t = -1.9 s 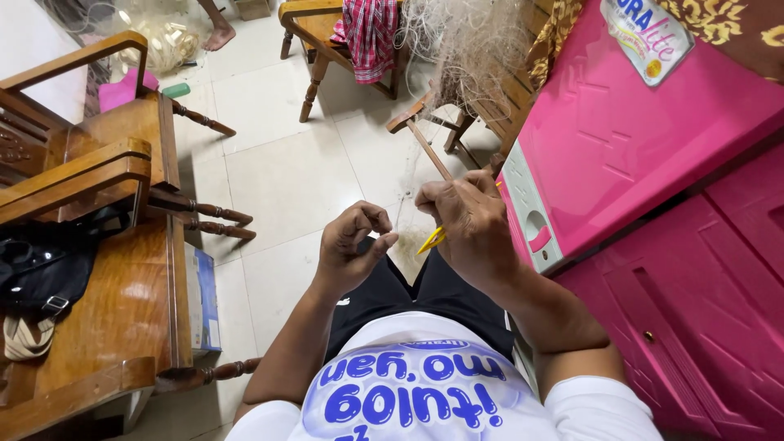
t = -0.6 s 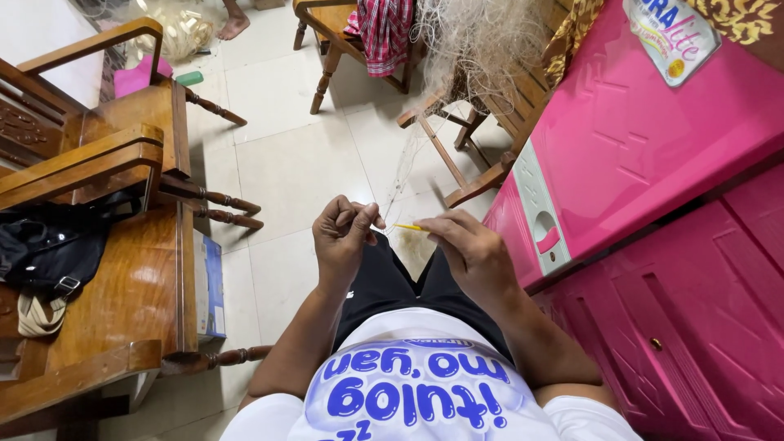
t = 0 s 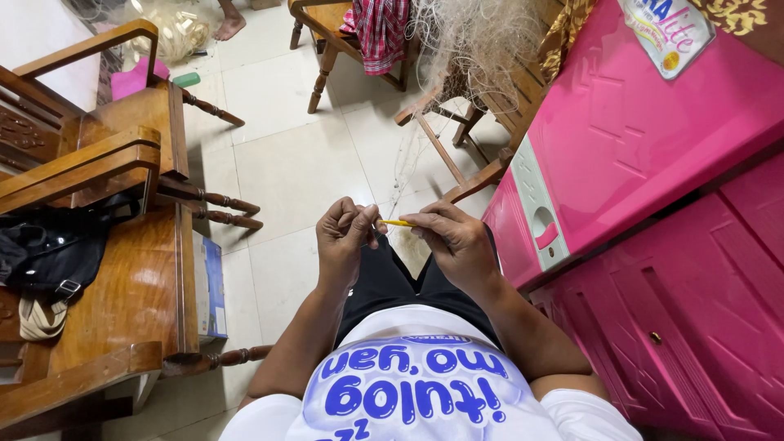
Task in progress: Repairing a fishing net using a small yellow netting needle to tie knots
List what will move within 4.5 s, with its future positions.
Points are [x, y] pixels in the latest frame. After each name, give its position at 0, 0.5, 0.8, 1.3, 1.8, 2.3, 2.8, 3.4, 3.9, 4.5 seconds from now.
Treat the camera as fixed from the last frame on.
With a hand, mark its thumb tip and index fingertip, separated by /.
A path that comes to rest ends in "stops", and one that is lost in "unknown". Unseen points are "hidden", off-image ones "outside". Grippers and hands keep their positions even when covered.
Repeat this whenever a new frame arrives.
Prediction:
yellow netting needle: [402, 223] [382, 228] [394, 244] [433, 252] [445, 290] [394, 273] [388, 237] [370, 242] [444, 217] [471, 210]
translucent fishing net: [472, 51] [475, 53] [472, 55] [474, 62] [477, 66] [481, 66] [475, 61] [477, 64] [466, 57] [467, 54]
left hand: [372, 206]/[352, 231] [382, 214]/[360, 236] [387, 215]/[362, 246] [379, 210]/[355, 237] [382, 220]/[353, 244] [377, 243]/[348, 248] [375, 239]/[346, 253] [372, 236]/[360, 254] [382, 236]/[351, 248] [374, 233]/[350, 248]
right hand: [413, 224]/[401, 220] [385, 231]/[376, 215] [386, 251]/[382, 248] [415, 255]/[415, 227] [416, 276]/[408, 279] [399, 268]/[398, 296] [396, 239]/[387, 229] [379, 241]/[374, 235] [435, 225]/[435, 207] [443, 201]/[436, 202]

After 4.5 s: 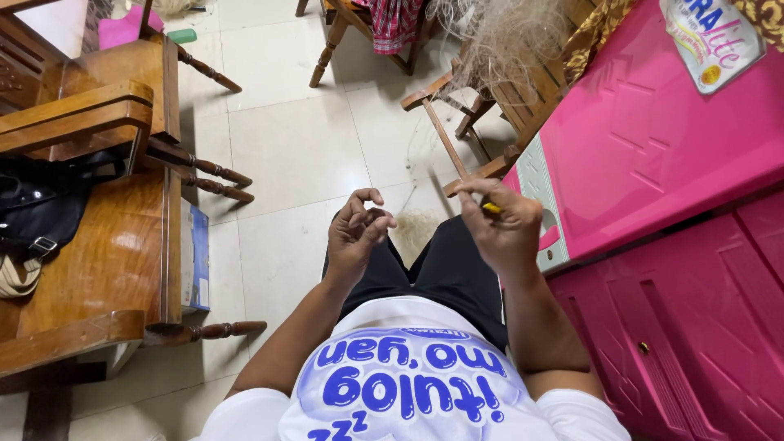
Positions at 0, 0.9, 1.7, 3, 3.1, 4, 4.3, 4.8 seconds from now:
yellow netting needle: [491, 207] [434, 212] [450, 212] [424, 154] [398, 142] [327, 191] [333, 170] [340, 166]
translucent fishing net: [505, 43] [504, 43] [506, 45] [479, 21] [483, 16] [468, 8] outside outside
left hand: [384, 219]/[358, 233] [365, 207]/[375, 224] [375, 198]/[381, 198] [330, 204]/[336, 206] [325, 205]/[333, 205] [308, 201]/[314, 206] [312, 194]/[318, 194] [342, 199]/[340, 170]
right hand: [463, 194]/[456, 195] [402, 214]/[399, 209] [417, 210]/[416, 208] [399, 168]/[379, 182] [367, 164]/[359, 175] [329, 229]/[319, 237] [327, 211]/[321, 216] [333, 206]/[329, 210]

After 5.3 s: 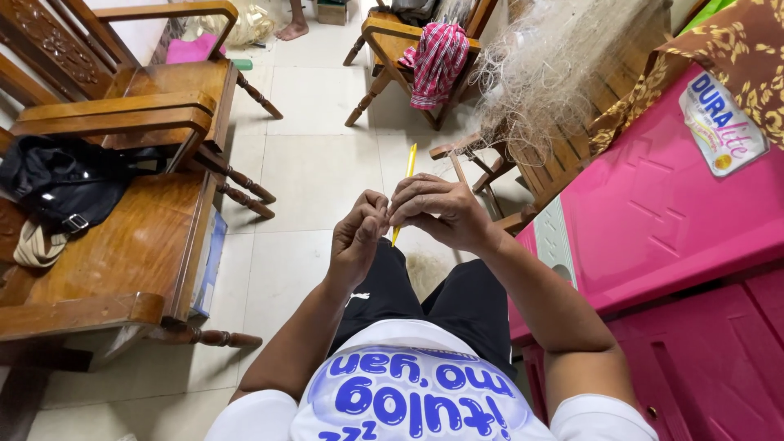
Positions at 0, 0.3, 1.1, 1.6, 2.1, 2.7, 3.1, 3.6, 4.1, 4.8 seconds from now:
yellow netting needle: [403, 196] [402, 201] [397, 200] [381, 222] [420, 136] [480, 70] [506, 66] [564, 76] [551, 76] [476, 151]
translucent fishing net: [551, 76] [556, 72] [549, 82] [547, 83] [553, 75] [502, 115] [508, 109] [522, 85] [524, 99] [546, 83]
left hand: [368, 217]/[381, 236] [356, 219]/[366, 232] [353, 213]/[359, 218] [349, 212]/[358, 217] [353, 202]/[360, 215] [348, 214]/[362, 208] [371, 223]/[355, 188] [367, 221]/[347, 218] [376, 213]/[350, 214] [387, 214]/[359, 216]
right hand: [394, 220]/[393, 225] [393, 222]/[391, 229] [384, 219]/[383, 224] [378, 218]/[377, 219] [411, 145]/[413, 135] [490, 27]/[515, 34] [537, 17]/[546, 18] [617, 39]/[603, 40] [607, 21]/[624, 20] [473, 159]/[471, 149]

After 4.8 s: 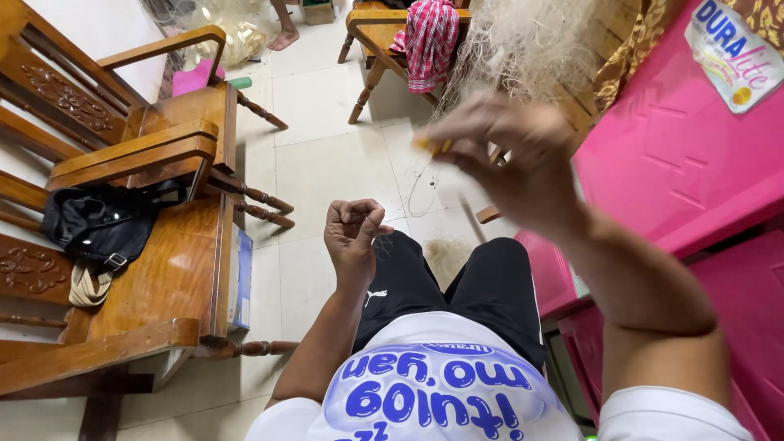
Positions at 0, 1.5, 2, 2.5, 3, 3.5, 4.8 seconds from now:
yellow netting needle: [431, 145] [398, 216] [492, 248] [453, 306] [475, 285] [482, 283] [417, 229]
translucent fishing net: [521, 49] [521, 68] [520, 69] [521, 79] stops
left hand: [380, 213]/[352, 219] [390, 222]/[364, 228] [384, 210]/[359, 221] [395, 226]/[369, 235] [386, 234]/[365, 235] [383, 228]/[362, 230] [375, 229]/[357, 239]
right hand: [430, 154]/[425, 144] [405, 215]/[405, 211] [494, 251]/[491, 243] [418, 280]/[402, 266] [438, 262]/[424, 256] [442, 260]/[432, 256] [436, 228]/[425, 224]

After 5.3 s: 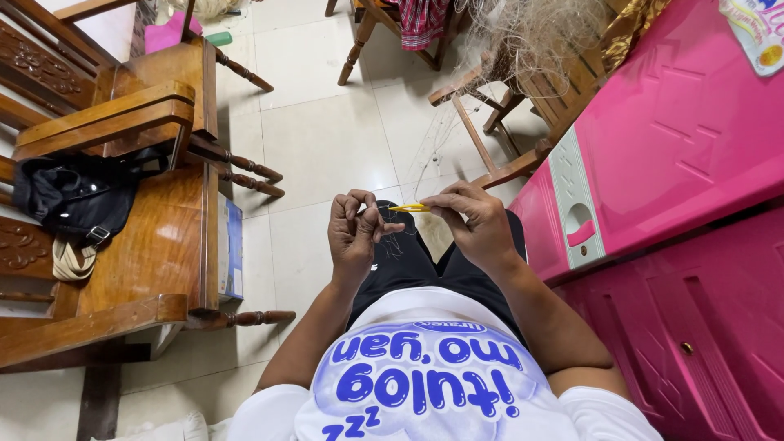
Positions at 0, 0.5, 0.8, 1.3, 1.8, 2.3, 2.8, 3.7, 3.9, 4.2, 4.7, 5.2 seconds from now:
yellow netting needle: [414, 208] [390, 220] [395, 213] [386, 210] [485, 194] [632, 171] [611, 200] [426, 208] [400, 205] [470, 221] [459, 251] [478, 285]
left hand: [369, 209]/[352, 218] [384, 212]/[365, 219] [385, 212]/[364, 219] [388, 209]/[372, 218] [373, 202]/[356, 210] [366, 197]/[348, 209] [393, 201]/[363, 210] [389, 203]/[372, 214] [393, 206]/[377, 218] [387, 200]/[368, 213] [381, 197]/[360, 208] [368, 188]/[352, 201]
right hand: [433, 206]/[423, 203] [395, 219]/[393, 211] [386, 216]/[384, 220] [375, 218]/[370, 197] [508, 200]/[516, 197] [681, 176]/[701, 163] [607, 208]/[630, 204] [413, 204]/[418, 201] [403, 208]/[402, 198] [493, 231]/[498, 229] [439, 257]/[434, 238] [443, 279]/[440, 287]

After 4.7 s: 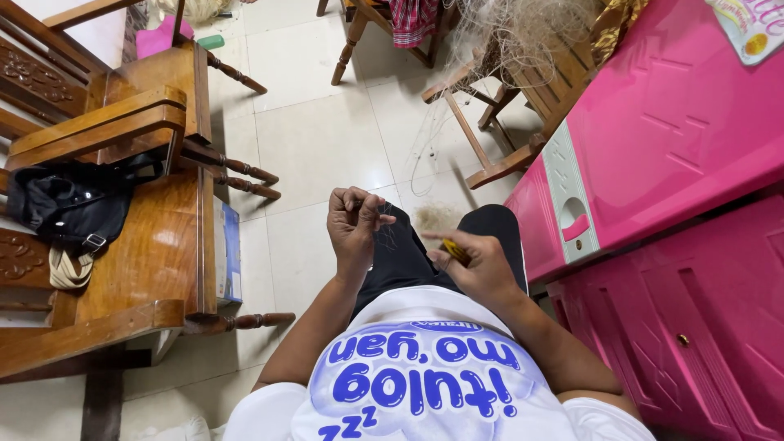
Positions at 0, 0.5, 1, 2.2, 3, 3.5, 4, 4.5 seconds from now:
yellow netting needle: [453, 250] [471, 284] [536, 218] [511, 241] [481, 157] [469, 152] [457, 143] [483, 58]
translucent fishing net: [517, 37] [516, 36] outside outside outside outside [541, 4] [554, 3]
left hand: [373, 197]/[353, 209] [360, 189]/[345, 202] [313, 195]/[343, 189] [330, 174]/[343, 184] [396, 142]/[405, 166] [397, 149]/[407, 171] [407, 166]/[413, 182] [417, 180]/[420, 185]
right hand: [433, 256]/[428, 238] [436, 278]/[433, 286] [503, 206]/[498, 205] [474, 236]/[471, 236] [491, 171]/[478, 152] [479, 161]/[471, 150] [457, 147]/[452, 130] [486, 58]/[482, 56]

